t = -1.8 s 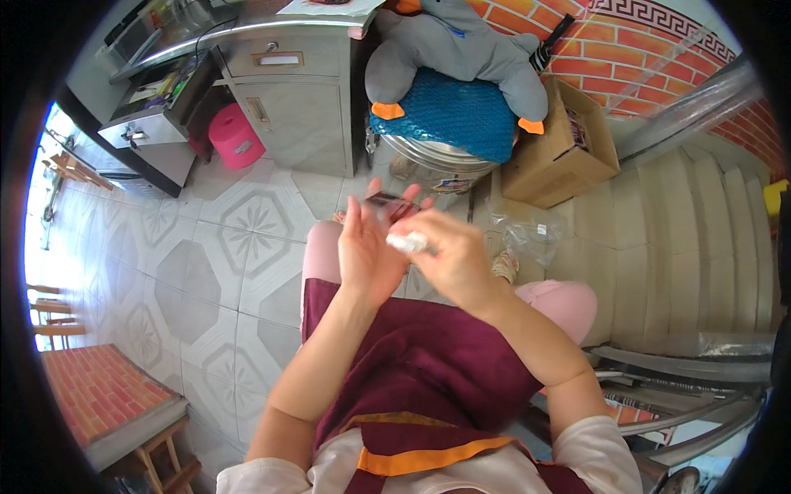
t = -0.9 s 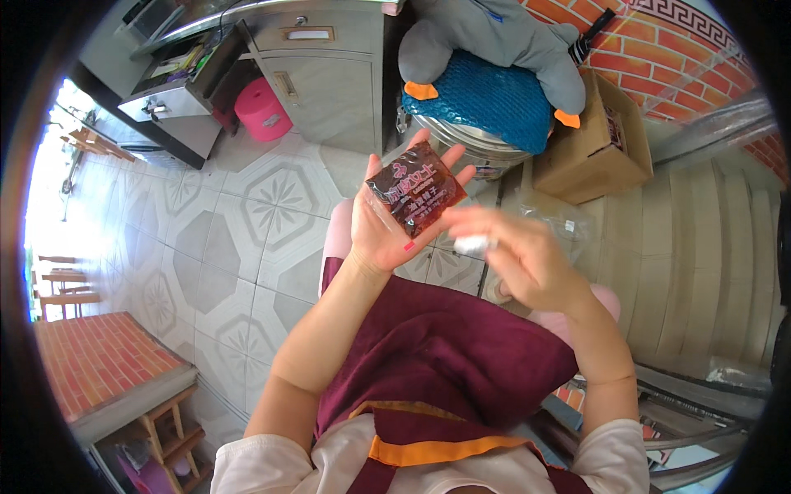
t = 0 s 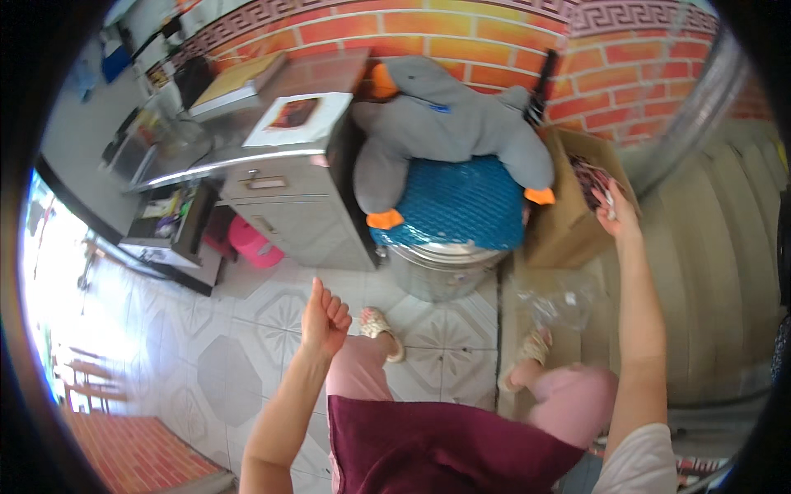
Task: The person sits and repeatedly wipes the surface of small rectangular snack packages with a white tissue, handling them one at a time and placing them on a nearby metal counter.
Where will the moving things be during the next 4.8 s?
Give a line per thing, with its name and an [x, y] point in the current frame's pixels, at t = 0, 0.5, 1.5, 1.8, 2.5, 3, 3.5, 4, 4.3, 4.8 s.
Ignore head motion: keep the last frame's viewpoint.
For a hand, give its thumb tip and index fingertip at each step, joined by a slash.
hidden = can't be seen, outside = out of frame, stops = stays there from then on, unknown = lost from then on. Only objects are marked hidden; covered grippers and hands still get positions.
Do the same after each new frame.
small crumpled white tissue wad: [609, 205] [380, 121] hidden hidden [331, 142] [326, 113] hidden hidden hidden hidden
left hand: [316, 279]/[320, 306] [244, 141]/[235, 146] [280, 132]/[283, 118] [290, 139]/[292, 122] [277, 163]/[276, 149] [280, 136]/[278, 129] [281, 153]/[294, 134] [285, 151]/[293, 133] [285, 156]/[294, 137] [270, 170]/[263, 145]
right hand: [607, 178]/[600, 180] [366, 105]/[371, 118] [320, 121]/[315, 108] [316, 128]/[322, 115] [310, 148]/[314, 138] [316, 114]/[316, 112] [324, 138]/[308, 132] [325, 151]/[317, 137] [324, 148]/[312, 138] [334, 130]/[330, 122]

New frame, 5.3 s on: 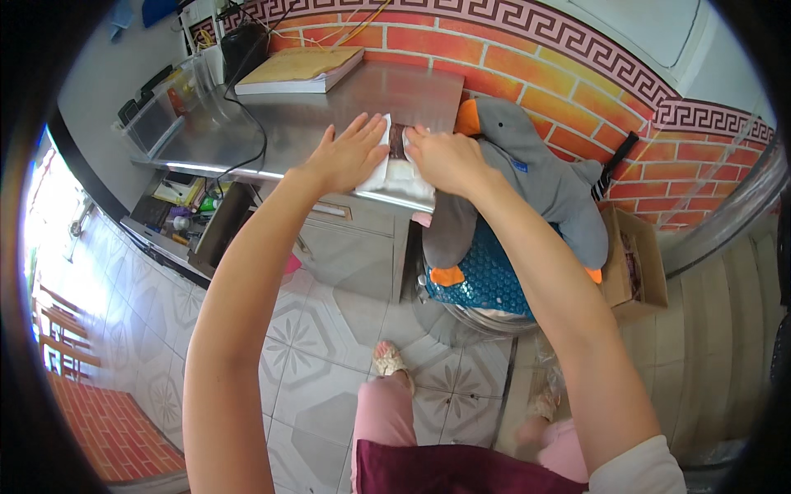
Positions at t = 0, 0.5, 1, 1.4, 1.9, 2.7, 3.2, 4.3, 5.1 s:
white tissue sheet: [397, 170] [399, 156] [403, 166] [399, 166] [396, 167] [382, 161] [392, 162] [373, 145] [394, 142]
left hand: [383, 154]/[380, 125] [359, 122]/[359, 128] [391, 160]/[385, 138] [388, 150]/[388, 134] [390, 151]/[388, 134] [345, 156]/[334, 139] [371, 181]/[360, 154] [335, 124]/[333, 120] [384, 159]/[374, 141]
right hand: [413, 150]/[418, 142] [446, 131]/[443, 132] [421, 164]/[425, 160] [420, 163]/[425, 160] [420, 163]/[424, 160] [419, 162]/[422, 160] [419, 167]/[422, 163] [396, 171]/[398, 162] [412, 167]/[410, 156]

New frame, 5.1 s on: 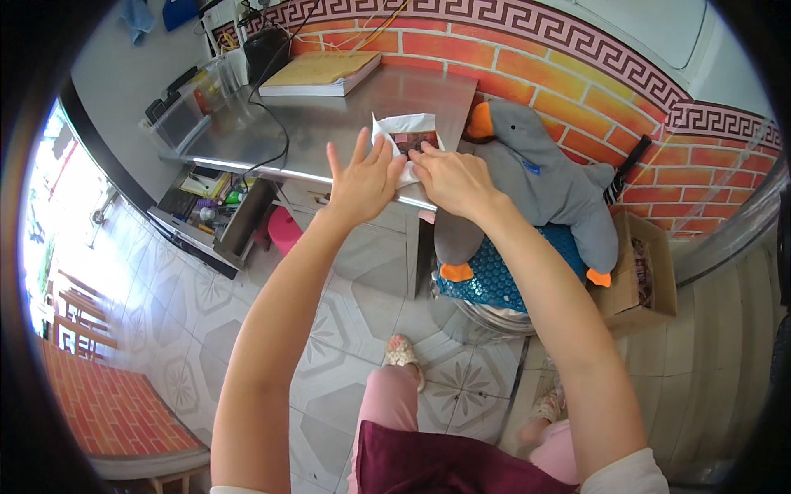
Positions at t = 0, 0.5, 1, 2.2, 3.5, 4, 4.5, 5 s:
dark red and orange snack packet: [414, 143] [414, 143] [414, 143] [414, 143] [410, 128] [536, 260] [486, 317] [453, 349]
white tissue sheet: [404, 143] [403, 141] [410, 140] [399, 154] [466, 186] [548, 308] [522, 383] [469, 418]
small crumpled white tissue wad: hidden hidden hidden hidden [493, 244] [503, 322] [508, 395] [507, 453]
left hand: [396, 159]/[387, 141] [399, 155]/[385, 136] [398, 170]/[388, 147] [361, 175]/[363, 162] [383, 98]/[402, 95] [531, 251]/[527, 235] [466, 332]/[525, 333] [402, 354]/[455, 346]
right hand: [420, 167]/[420, 156] [414, 169]/[416, 163] [418, 169]/[421, 163] [404, 207]/[403, 183] [507, 200]/[502, 184] [611, 234]/[617, 230] [509, 415]/[501, 434] [501, 428]/[505, 421]

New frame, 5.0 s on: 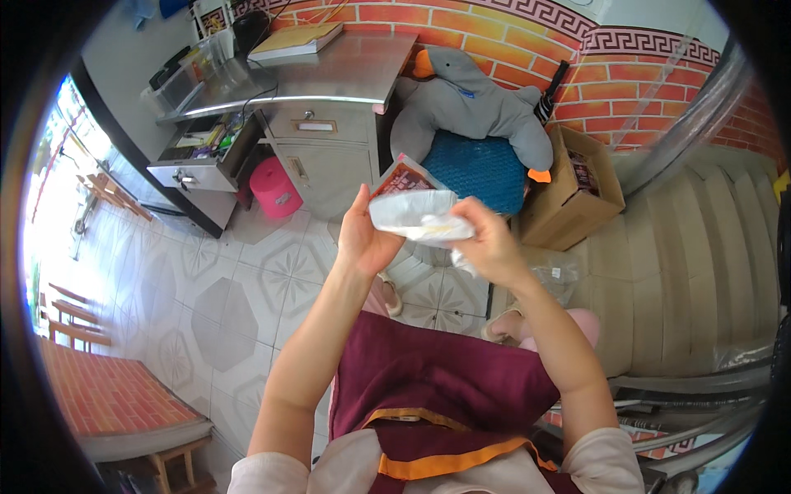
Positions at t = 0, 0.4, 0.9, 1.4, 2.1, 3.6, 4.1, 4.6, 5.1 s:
dark red and orange snack packet: [403, 183] [416, 205] [403, 198] [390, 191] [415, 234] [423, 252] [418, 250] [410, 246] [408, 244]
white tissue sheet: [418, 215] [510, 179] [388, 214] [401, 256] [411, 196] [443, 227] [443, 242] [451, 256] [446, 244]
small crumpled white tissue wad: [462, 262] [515, 250] hidden hidden hidden hidden hidden hidden hidden
left hand: [364, 183]/[403, 177] [364, 186]/[411, 177] [370, 205]/[417, 187] [315, 201]/[379, 171] [387, 218]/[411, 203] [404, 230]/[413, 226] [397, 223]/[410, 219] [389, 221]/[402, 217] [389, 218]/[403, 213]
right hand: [450, 235]/[450, 221] [541, 156]/[537, 140] [394, 217]/[396, 179] [433, 261]/[422, 242] [428, 190]/[422, 204] [449, 206]/[435, 224] [435, 232]/[432, 238] stops

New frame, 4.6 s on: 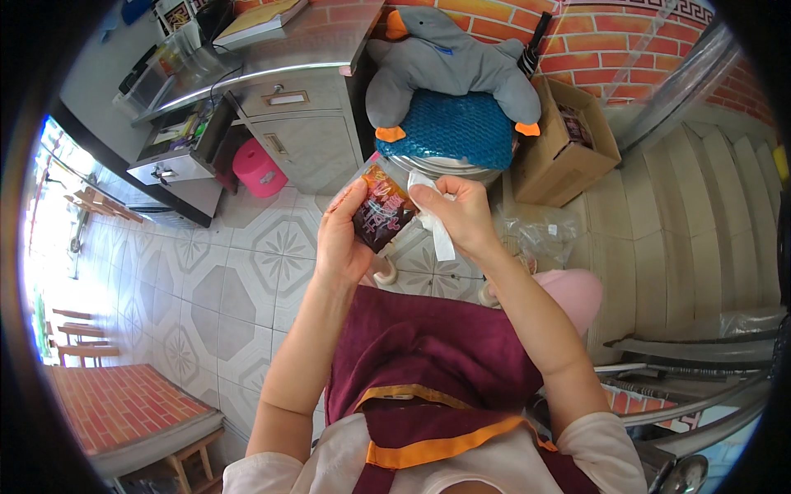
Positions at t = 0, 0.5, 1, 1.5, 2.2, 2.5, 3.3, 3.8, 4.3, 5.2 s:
dark red and orange snack packet: [382, 207] [379, 205] [389, 221] [391, 218] [383, 211] [376, 207] [372, 206] [372, 207] [380, 214] [396, 215]
white tissue sheet: [431, 215] [422, 202] [412, 196] [413, 201] [422, 212] [419, 215] [427, 199] [417, 213] [425, 214] [410, 165]
left hand: [360, 183]/[374, 177] [359, 180]/[375, 173] [372, 185]/[387, 181] [377, 189]/[386, 186] [366, 184]/[377, 181] [356, 182]/[369, 178] [347, 181]/[361, 177] [348, 182]/[361, 177] [361, 193]/[362, 193] [384, 194]/[379, 194]
right hand: [420, 195]/[416, 201] [416, 189]/[411, 196] [411, 170]/[404, 178] [403, 175]/[403, 187] [412, 195]/[410, 195] [411, 197]/[409, 198] [430, 175]/[415, 181] [405, 193]/[403, 196] [417, 194]/[419, 202] [413, 144]/[419, 138]

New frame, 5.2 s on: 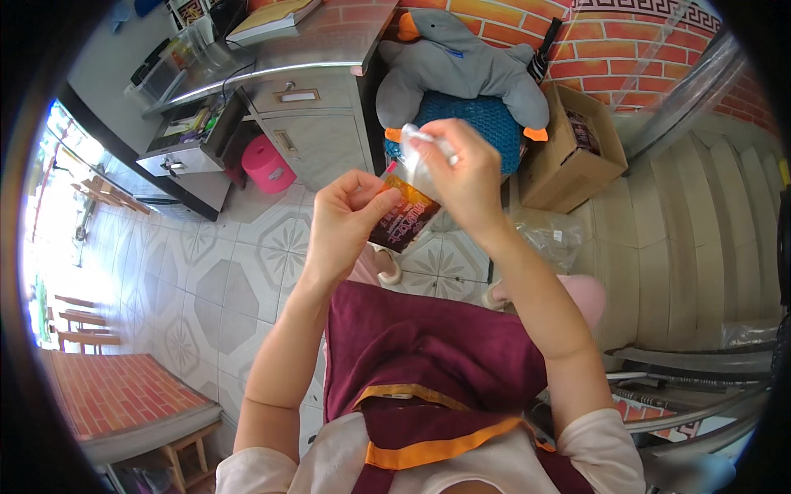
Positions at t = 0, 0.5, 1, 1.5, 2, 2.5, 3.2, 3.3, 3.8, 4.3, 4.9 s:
dark red and orange snack packet: [403, 212] [404, 231] [405, 230] [397, 231] [378, 214] [390, 235] [380, 226] [381, 225] [386, 228] [393, 238] [398, 239]
white tissue sheet: [419, 163] [414, 186] [411, 185] [428, 197] [440, 194] [420, 203] [451, 193] [451, 195] [427, 209] [435, 223] [421, 208]
left hand: [392, 191]/[387, 191] [403, 206]/[395, 205] [404, 210]/[396, 212] [389, 205]/[385, 204] [356, 185]/[365, 181] [396, 212]/[398, 209] [381, 203]/[383, 203] [380, 202]/[382, 202] [395, 209]/[396, 208] [407, 222]/[406, 221] [406, 220]/[406, 219]
right hand: [422, 142]/[428, 137] [408, 186]/[410, 187] [409, 189]/[415, 194] [430, 185]/[426, 185] [436, 169]/[430, 171] [412, 200]/[422, 196] [453, 168]/[445, 159] [453, 166]/[442, 158] [414, 196]/[413, 185] [418, 207]/[416, 194] [422, 179]/[417, 184]

